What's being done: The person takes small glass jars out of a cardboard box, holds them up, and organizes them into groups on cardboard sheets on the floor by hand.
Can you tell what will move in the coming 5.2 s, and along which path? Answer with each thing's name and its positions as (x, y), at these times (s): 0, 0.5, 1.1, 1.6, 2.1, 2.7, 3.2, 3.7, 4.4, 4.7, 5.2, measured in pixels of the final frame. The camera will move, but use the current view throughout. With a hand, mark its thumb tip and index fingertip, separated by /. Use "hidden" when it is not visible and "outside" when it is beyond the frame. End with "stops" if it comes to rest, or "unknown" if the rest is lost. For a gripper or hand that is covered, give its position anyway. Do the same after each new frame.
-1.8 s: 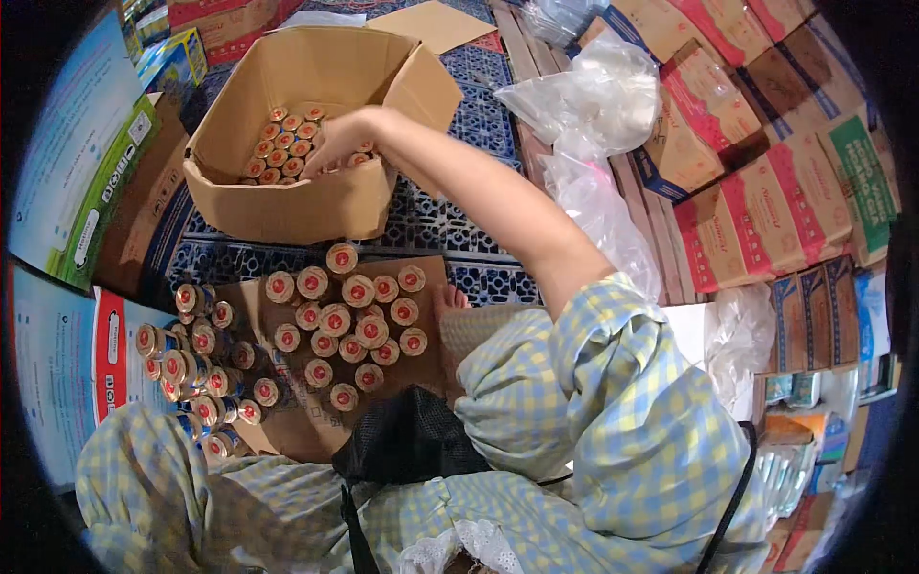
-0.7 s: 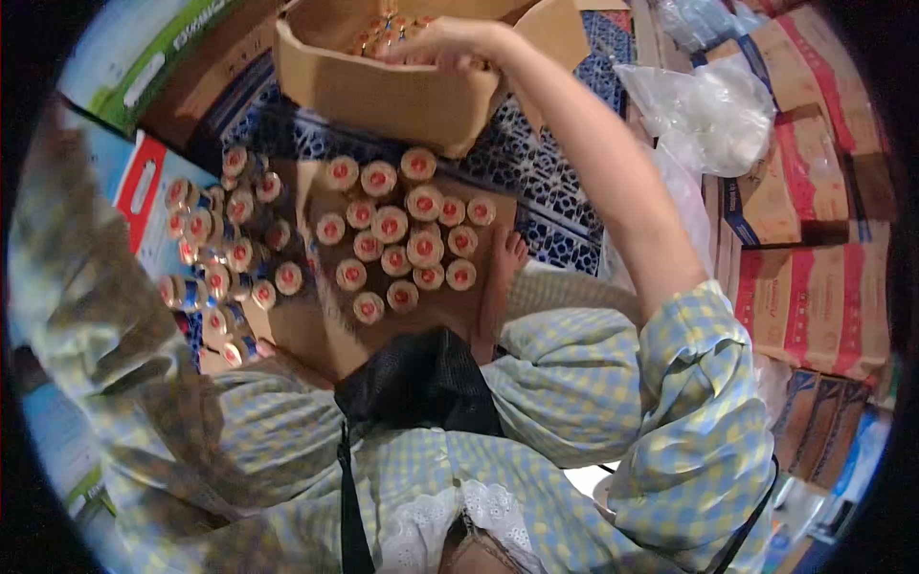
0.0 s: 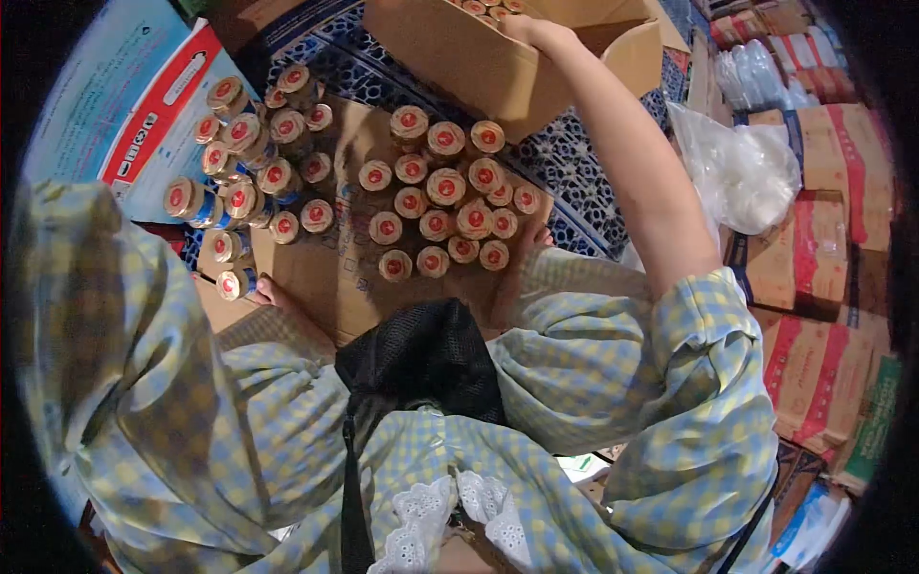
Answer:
blue-label glass jar: (246, 136) (246, 136) (242, 139) (259, 145) outside outside outside stops
orange-label glass jar: (409, 125) (409, 125) (409, 125) (410, 127) (423, 36) (598, 34) (577, 53) (594, 41) (601, 40) (604, 40) (609, 39)
blue-label glass jar: (228, 98) (228, 98) (228, 98) (228, 98) (228, 98) (228, 98) (228, 98) (228, 98) (228, 98) (241, 108) (289, 18)
left hand: (306, 374)/(337, 351) (303, 386)/(363, 339) (248, 137)/(235, 123) (262, 131)/(235, 125) outside outside outside outside (290, 23)/(310, 5) (230, 112)/(235, 90) (277, 5)/outside
right hand: (481, 38)/(491, 36) (463, 11)/(468, 9) (388, 89)/(400, 64) (406, 145)/(409, 114) (420, 17)/(438, 16) (586, 20)/(598, 20) (569, 38)/(579, 38) (572, 47)/(582, 49) (529, 43)/(524, 28) (494, 136)/(502, 119) (476, 152)/(491, 137)

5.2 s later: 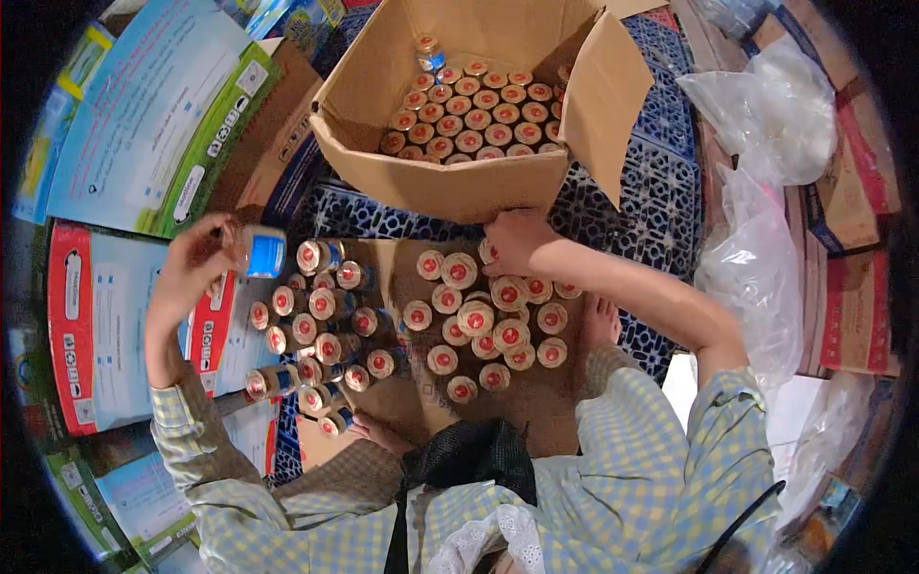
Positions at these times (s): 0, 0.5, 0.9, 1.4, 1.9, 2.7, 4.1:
blue-label glass jar: (256, 251) (426, 66) (423, 84) (420, 75) (417, 66) stops
orange-label glass jar: (494, 251) (542, 242) (536, 53) (547, 108) (560, 110) hidden hidden
blue-label glass jar: hidden hidden hidden hidden hidden (290, 284) (296, 248)
orange-label glass jar: (475, 319) (475, 319) (475, 319) (475, 319) (475, 319) (475, 319) (447, 214)
left hand: (236, 255)/(234, 226) (423, 67)/(428, 55) (426, 77)/(423, 72) (430, 113)/(425, 105) (432, 106)/(422, 100) (291, 286)/(294, 261) (283, 283)/(272, 219)
right hand: (490, 272)/(502, 246) (542, 246)/(552, 215) (532, 32)/(553, 32) (527, 107)/(535, 90) (556, 105)/(560, 83) (456, 285)/(463, 260) (476, 203)/(469, 188)

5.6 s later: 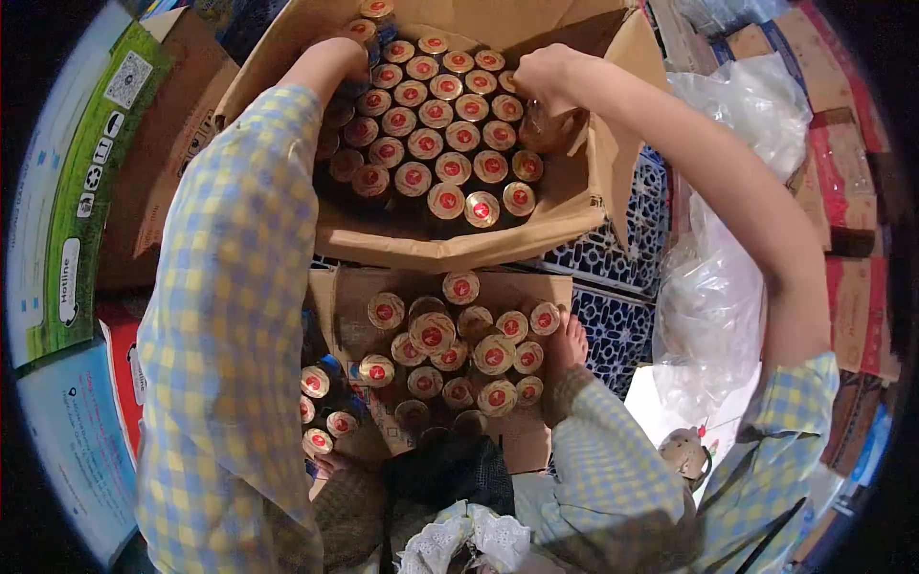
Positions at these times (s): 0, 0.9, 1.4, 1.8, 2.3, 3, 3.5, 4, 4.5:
blue-label glass jar: (232, 479) (232, 479) (234, 481) (230, 481) (287, 476) (316, 493) (255, 192) (342, 102) (336, 113)
orange-label glass jar: (494, 354) (494, 354) (492, 354) (487, 346) (507, 347) (497, 402) (510, 109) (537, 181) (551, 151)
left hand: (356, 75)/(350, 60) (205, 467)/(188, 444) (231, 482)/(212, 472) (205, 480)/(209, 472) (243, 464)/(273, 472) (269, 476)/(310, 495) (198, 112)/(216, 163) (339, 82)/(320, 74) (339, 95)/(330, 78)
right hand: (550, 116)/(537, 97) (460, 212)/(466, 175) (506, 388)/(496, 342) (479, 367)/(485, 314) (510, 362)/(518, 318) (530, 369)/(509, 412) (524, 86)/(533, 52) (518, 190)/(535, 159) (547, 168)/(556, 130)

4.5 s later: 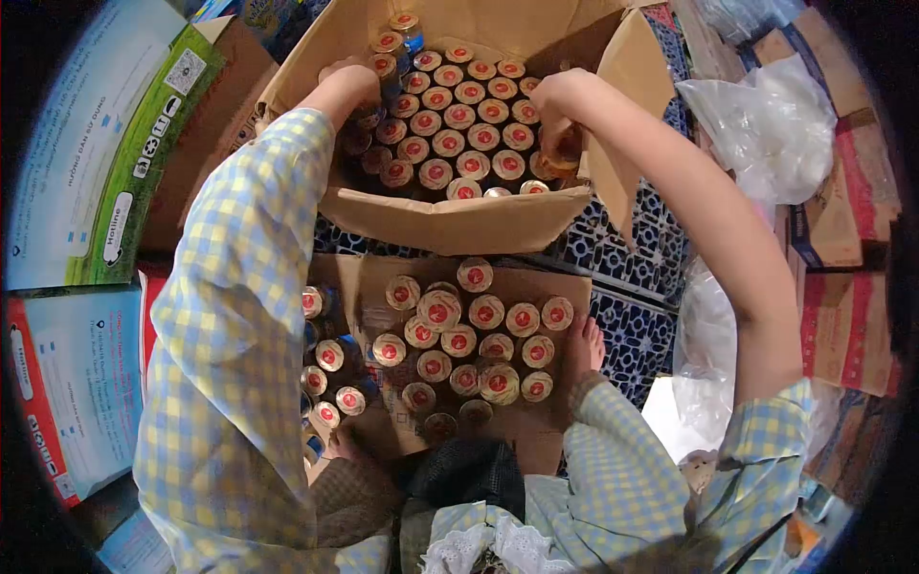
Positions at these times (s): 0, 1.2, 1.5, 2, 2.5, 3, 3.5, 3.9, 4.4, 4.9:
blue-label glass jar: hidden (278, 417) (285, 407) (316, 415) (325, 429) (266, 396) (365, 120) (360, 112) (339, 134) (339, 134)
orange-label glass jar: (498, 383) (495, 380) (506, 356) (482, 374) (462, 353) (446, 311) (507, 145) (539, 171) (543, 157) hidden
left hand: (369, 97)/(363, 83) (284, 438)/(267, 411) (290, 427)/(276, 403) (284, 420)/(295, 411) (304, 452)/(296, 420) (244, 427)/(224, 370) (374, 108)/(353, 91) (351, 127)/(340, 110) (326, 86)/(332, 72) (263, 398)/(248, 370)
right hand: (553, 160)/(563, 127) (502, 410)/(468, 387) (513, 403)/(503, 362) (482, 405)/(479, 370) (451, 377)/(452, 384) (444, 366)/(437, 310) (496, 154)/(504, 121) (518, 209)/(534, 167) (545, 201)/(550, 168) (407, 230)/(404, 205)

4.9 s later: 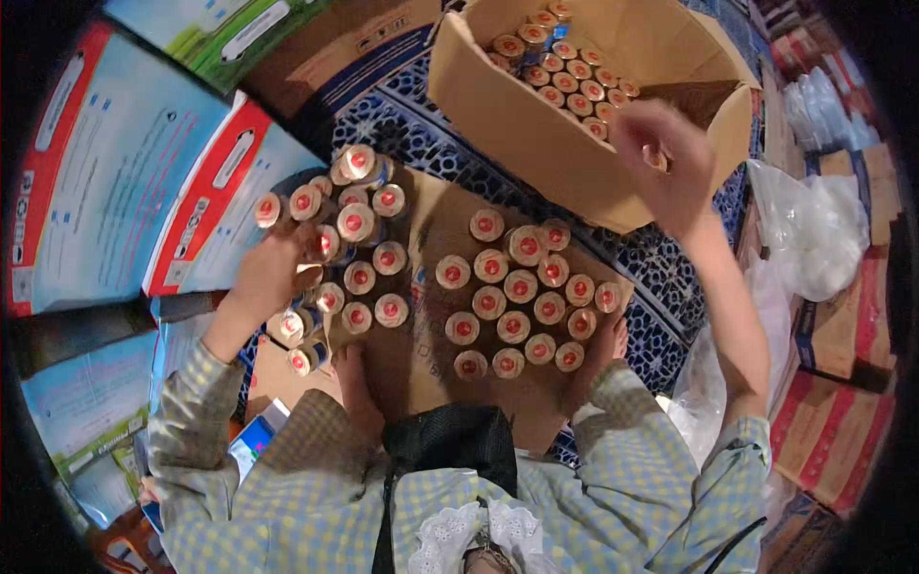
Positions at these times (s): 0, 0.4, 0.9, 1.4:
blue-label glass jar: (324, 244) (327, 250) (344, 265) (351, 286)
orange-label glass jar: (527, 245) (525, 245) (517, 251) (509, 271)
left hand: (311, 269)/(308, 235) (321, 265)/(318, 225) (319, 295)/(324, 246) (326, 313)/(322, 264)
right hand: (603, 141)/(610, 124) (516, 265)/(527, 220) (518, 255)/(527, 229) (535, 304)/(513, 255)

